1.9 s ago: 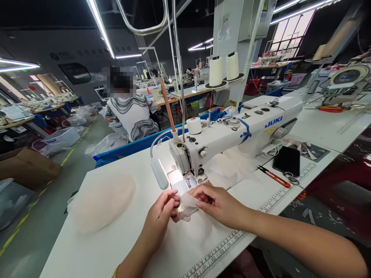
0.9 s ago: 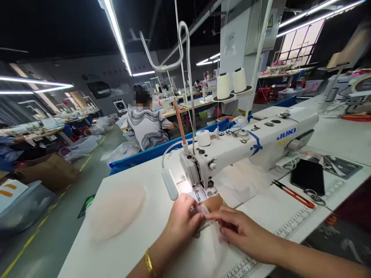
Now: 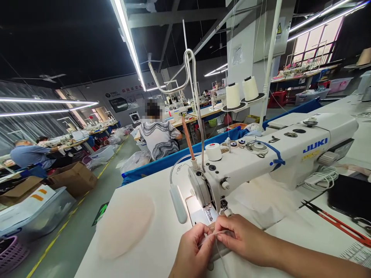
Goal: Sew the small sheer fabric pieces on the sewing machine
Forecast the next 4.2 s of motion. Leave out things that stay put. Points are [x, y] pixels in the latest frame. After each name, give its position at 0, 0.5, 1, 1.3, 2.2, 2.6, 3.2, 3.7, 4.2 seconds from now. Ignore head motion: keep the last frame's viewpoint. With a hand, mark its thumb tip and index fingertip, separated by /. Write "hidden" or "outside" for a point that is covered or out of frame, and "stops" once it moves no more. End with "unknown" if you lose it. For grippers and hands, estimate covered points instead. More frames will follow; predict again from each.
sheer pale pink fabric piece: [218, 249] [222, 254] [225, 254] [226, 258] [230, 261] [230, 255] [226, 243] [226, 244] [222, 242]
left hand: [216, 235]/[210, 244] [218, 229]/[215, 242] [220, 232]/[218, 239] [221, 236]/[214, 243] [213, 233]/[212, 239] [214, 232]/[221, 239] [213, 234]/[219, 227] [213, 237]/[220, 226] [213, 255]/[217, 256]
right hand: [220, 237]/[223, 241] [218, 236]/[218, 233] [221, 233]/[225, 238] [221, 237]/[224, 239] [222, 229]/[224, 234] [219, 225]/[220, 230] [223, 222]/[220, 226] [223, 221]/[219, 222] [231, 243]/[232, 247]

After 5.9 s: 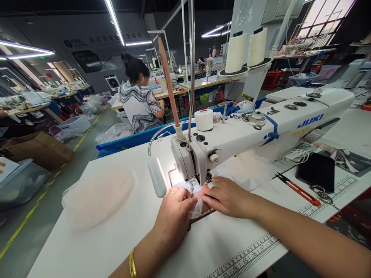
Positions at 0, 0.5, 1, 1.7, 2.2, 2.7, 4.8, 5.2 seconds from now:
sheer pale pink fabric piece: [194, 201] [191, 191] [197, 202] [193, 196] [191, 192] [188, 189] [195, 197] [196, 197]
left hand: [186, 202]/[198, 202] [188, 194]/[193, 202] [189, 212]/[197, 222] [185, 208]/[198, 215] [185, 201]/[196, 206] [184, 195]/[192, 200] [194, 209]/[200, 212] [190, 208]/[196, 216]
right hand: [203, 196]/[209, 201] [199, 189]/[197, 195] [204, 206]/[212, 210] [205, 201]/[210, 207] [205, 198]/[207, 202] [204, 193]/[197, 188] [208, 201]/[205, 206] [208, 200]/[205, 205]

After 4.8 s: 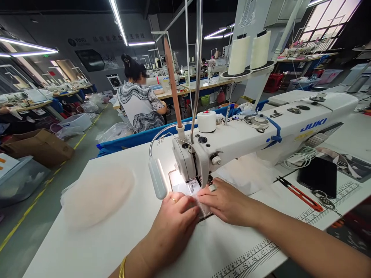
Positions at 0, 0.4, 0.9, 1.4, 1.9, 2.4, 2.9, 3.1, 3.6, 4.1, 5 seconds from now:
sheer pale pink fabric piece: [195, 199] [196, 199] [194, 198] [188, 189] [185, 196] [172, 235] [182, 237] [187, 221] [193, 212] stops
left hand: [194, 211]/[200, 215] [190, 210]/[196, 218] [189, 206]/[197, 211] [187, 198]/[193, 198] [179, 200]/[177, 205] [172, 205]/[171, 210] [189, 199]/[182, 209] [189, 196]/[180, 206] [196, 205]/[189, 213] [197, 206]/[194, 215] [202, 207]/[199, 207]
right hand: [209, 203]/[205, 209] [208, 202]/[205, 208] [208, 203]/[205, 208] [207, 195]/[195, 190] [206, 201]/[196, 203] [186, 228]/[177, 220] [188, 221]/[200, 217] [196, 210]/[203, 214] [193, 218]/[199, 208] [197, 205]/[200, 209] [198, 205]/[203, 210]

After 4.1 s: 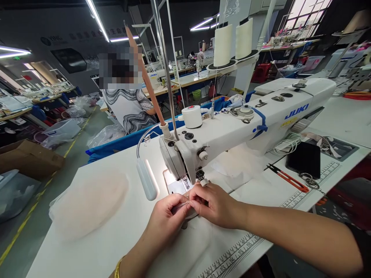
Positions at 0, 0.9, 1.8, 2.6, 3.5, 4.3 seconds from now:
sheer pale pink fabric piece: [187, 208] [186, 209] [186, 211] [190, 205] [191, 201] [190, 201]
left hand: [191, 203]/[190, 212] [196, 204]/[194, 203] [194, 207]/[190, 208] [184, 200]/[186, 201] [185, 201]/[191, 200] [196, 233]/[195, 214]
right hand: [192, 202]/[195, 205] [193, 202]/[198, 206] [195, 205]/[198, 206] [195, 195]/[195, 198] [200, 193]/[194, 195] [200, 203]/[200, 208]

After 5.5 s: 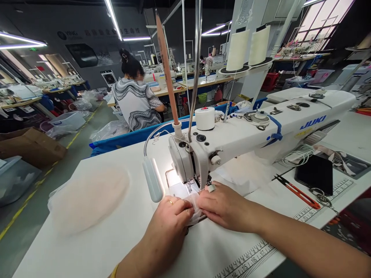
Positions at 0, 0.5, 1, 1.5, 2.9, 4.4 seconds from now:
sheer pale pink fabric piece: [193, 203] [190, 198] [189, 195] [188, 193] [192, 200] [180, 187]
left hand: [177, 223]/[195, 219] [182, 206]/[194, 210] [181, 203]/[192, 208] [181, 198]/[191, 201] [187, 208]/[197, 212] [178, 182]/[179, 184]
right hand: [204, 206]/[207, 212] [205, 202]/[201, 207] [205, 200]/[198, 204] [204, 194]/[193, 191] [208, 207]/[205, 213] [205, 194]/[193, 190]

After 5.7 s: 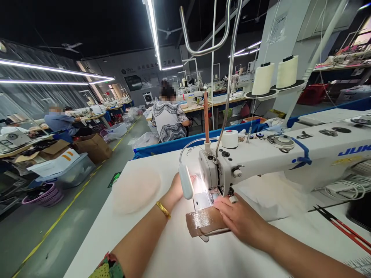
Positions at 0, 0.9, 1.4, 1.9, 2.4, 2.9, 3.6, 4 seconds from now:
sheer pale pink fabric piece: [192, 182] [136, 188] hidden hidden hidden hidden hidden hidden
sheer pale pink fabric piece: hidden hidden hidden [225, 250] [214, 224] [220, 230] stops
left hand: [198, 176]/[188, 180] [128, 172]/[120, 180] unknown
right hand: [226, 211]/[215, 212] [224, 212]/[214, 214] [225, 213]/[224, 210] outside [225, 240]/[229, 247] [231, 231]/[239, 237] [217, 213]/[220, 215] [218, 212]/[222, 215]

